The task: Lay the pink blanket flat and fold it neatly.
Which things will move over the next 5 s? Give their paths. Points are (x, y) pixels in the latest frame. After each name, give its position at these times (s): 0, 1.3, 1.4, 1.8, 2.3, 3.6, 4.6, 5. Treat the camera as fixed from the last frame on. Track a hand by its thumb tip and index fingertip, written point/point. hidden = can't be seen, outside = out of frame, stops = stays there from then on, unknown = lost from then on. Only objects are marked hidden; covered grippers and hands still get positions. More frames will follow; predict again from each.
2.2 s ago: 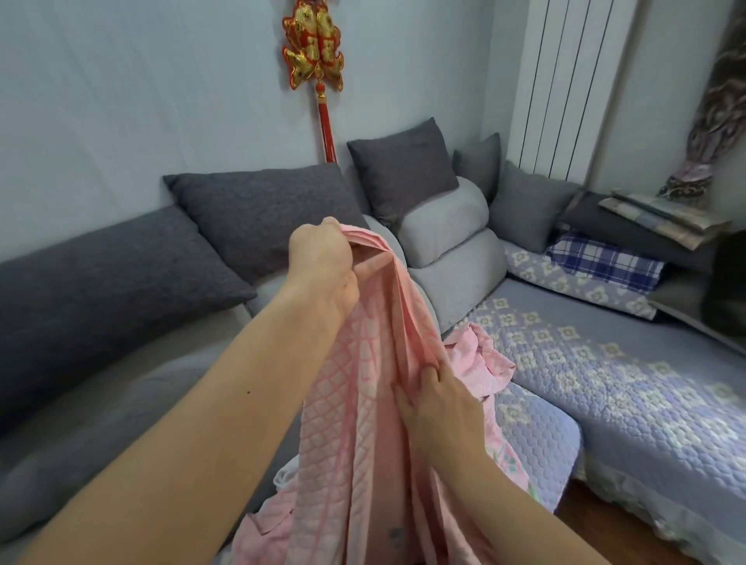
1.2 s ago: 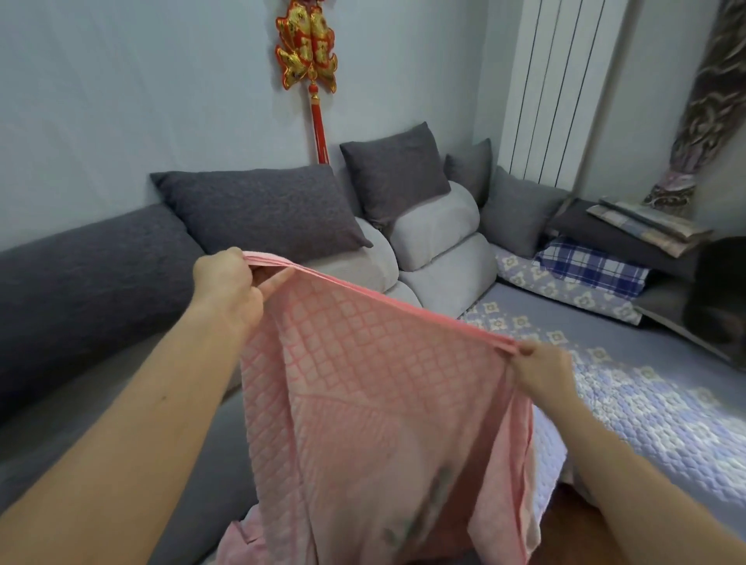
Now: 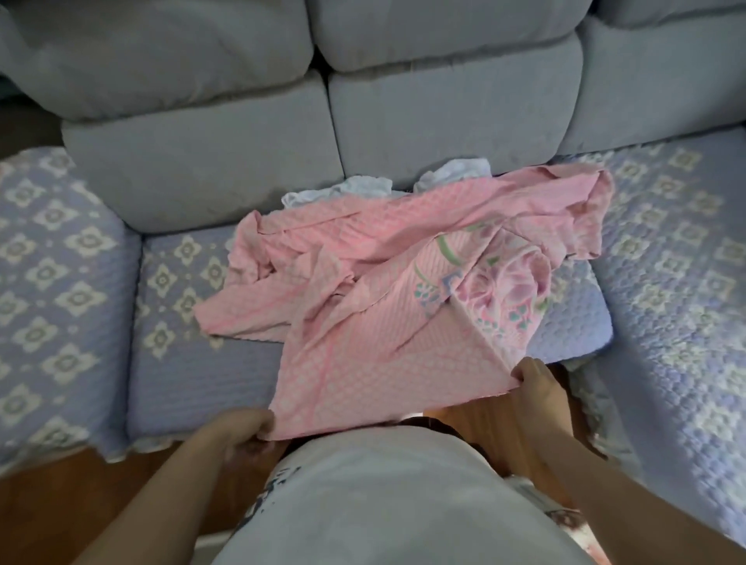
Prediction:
pink floral blanket: (408, 285) (422, 283) (422, 282) (422, 285) (503, 6) (361, 257) (369, 268) (373, 257)
left hand: (262, 437)/(272, 444) (250, 407)/(254, 415) (244, 400)/(252, 405) (263, 372)/(268, 354) unknown
right hand: (526, 393)/(518, 387) (529, 390)/(529, 385) (516, 407)/(524, 400) (559, 391)/(552, 362) unknown

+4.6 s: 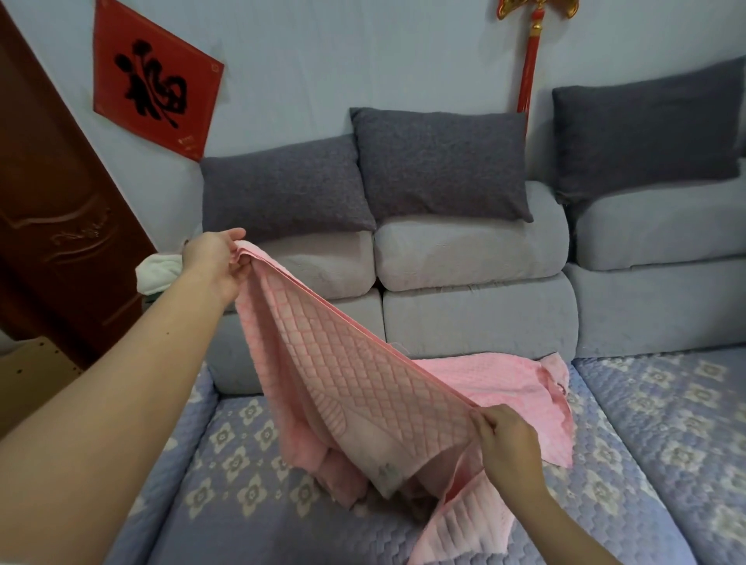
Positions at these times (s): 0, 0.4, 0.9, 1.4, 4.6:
pink floral blanket: (390, 414) (393, 405) (396, 394) (402, 384) (590, 77)
left hand: (235, 258)/(249, 234) (241, 251)/(254, 226) (254, 259)/(257, 249) (276, 270)/(289, 274) outside
right hand: (478, 416)/(472, 421) (494, 393)/(495, 402) (533, 352)/(524, 354) (508, 336)/(499, 333) outside

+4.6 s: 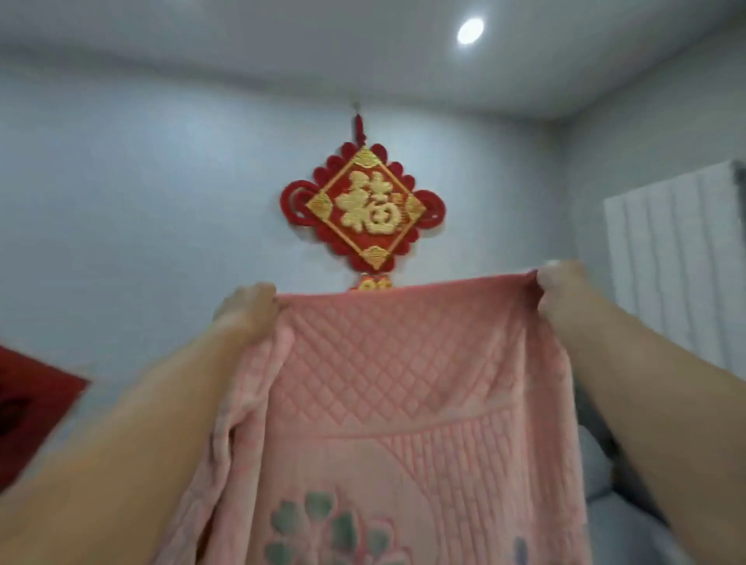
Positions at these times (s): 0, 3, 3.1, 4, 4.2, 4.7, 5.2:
pink floral blanket: (396, 443) outside outside outside outside outside outside
left hand: (279, 306)/(270, 307) outside outside outside outside outside outside

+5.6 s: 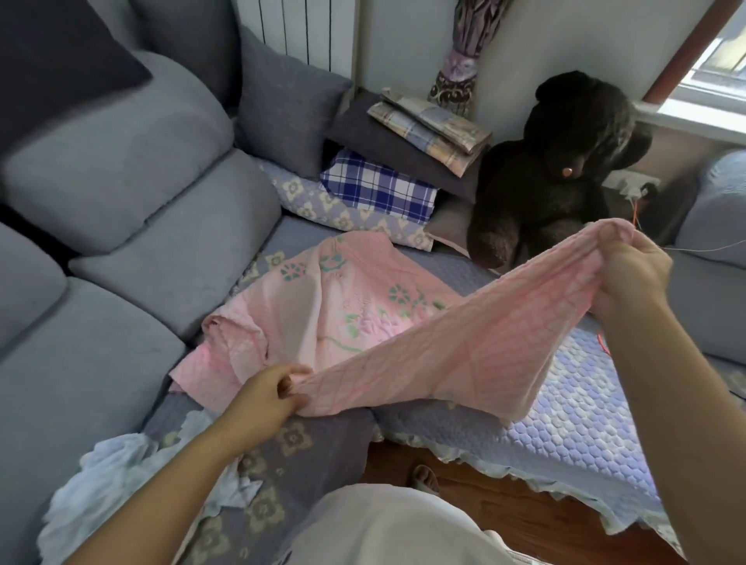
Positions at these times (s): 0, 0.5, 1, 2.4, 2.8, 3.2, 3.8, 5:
pink floral blanket: (390, 332) (383, 341) (374, 332) (417, 304) (403, 304) (396, 187) (443, 140) (523, 217)
left hand: (305, 397)/(310, 379) (280, 386)/(273, 395) (385, 377)/(378, 388) (370, 371)/(352, 361) (352, 369)/(352, 379) (160, 84)/(165, 77) outside (506, 276)/(520, 278)
right hand: (601, 223)/(588, 226) (555, 266)/(544, 260) (534, 268)/(517, 262) (510, 146)/(493, 136) (507, 120)/(486, 124) outside outside (531, 26)/(518, 59)

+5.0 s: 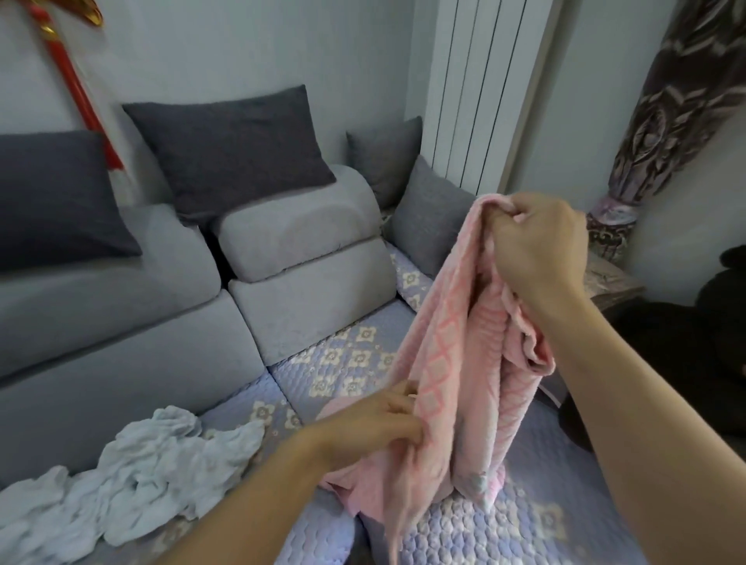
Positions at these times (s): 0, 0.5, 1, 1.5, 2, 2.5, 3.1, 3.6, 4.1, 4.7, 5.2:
pink floral blanket: (455, 379) (453, 389) (430, 395) (448, 413) (456, 413) (438, 423) (455, 392) (449, 408) (430, 421) (421, 485) (403, 478)
left hand: (422, 435)/(438, 447) (383, 417)/(383, 420) (260, 407)/(270, 402) (431, 472)/(414, 392) (377, 388)/(373, 391) (449, 386)/(415, 395) (368, 418)/(370, 429) (317, 443)/(317, 453) (269, 379)/(266, 376) (415, 446)/(415, 445) (388, 473)/(396, 476)
right hand: (500, 199)/(500, 224) (545, 218)/(546, 252) (547, 247)/(543, 253) (483, 302)/(466, 293) (537, 280)/(522, 277) (432, 293)/(443, 313) (521, 247)/(523, 269) (559, 284)/(553, 306) (546, 334)/(545, 348) (401, 472)/(421, 469) (386, 504)/(398, 491)

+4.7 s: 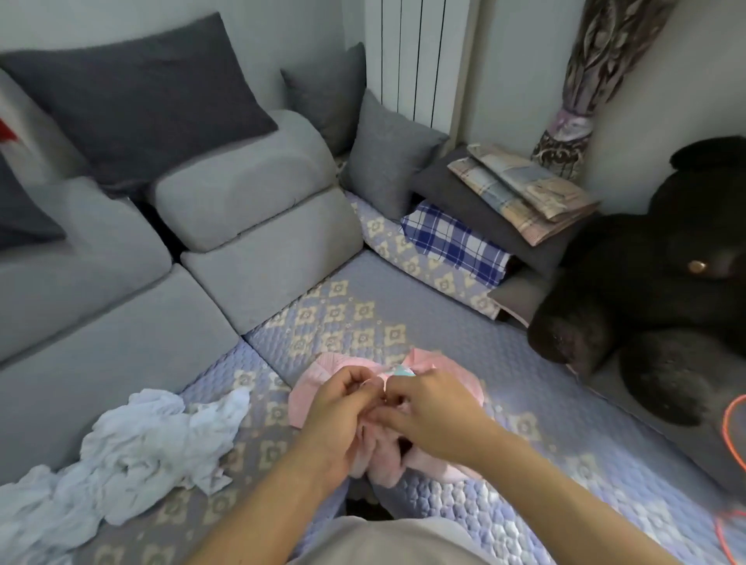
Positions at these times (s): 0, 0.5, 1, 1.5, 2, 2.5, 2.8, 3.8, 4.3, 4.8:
pink floral blanket: (390, 419) (372, 416) (364, 417) (373, 410) (377, 418) (394, 377) (370, 407) (347, 323) (271, 183) (326, 399)
left hand: (381, 385)/(380, 384) (358, 414)/(366, 416) (327, 402)/(333, 404) (357, 418)/(374, 409) (341, 399)/(352, 392) (122, 298)/(146, 291) (138, 441)/(141, 432) (158, 186)/(151, 174) (13, 118)/(22, 105) (128, 489)/(136, 483)
right hand: (368, 411)/(390, 405) (357, 443)/(369, 429) (355, 439)/(361, 437) (359, 426)/(362, 430) (361, 417)/(358, 412) (496, 308)/(502, 317) (534, 446)/(538, 436) (549, 196)/(561, 224) (519, 250)/(551, 196) (534, 487)/(517, 464)

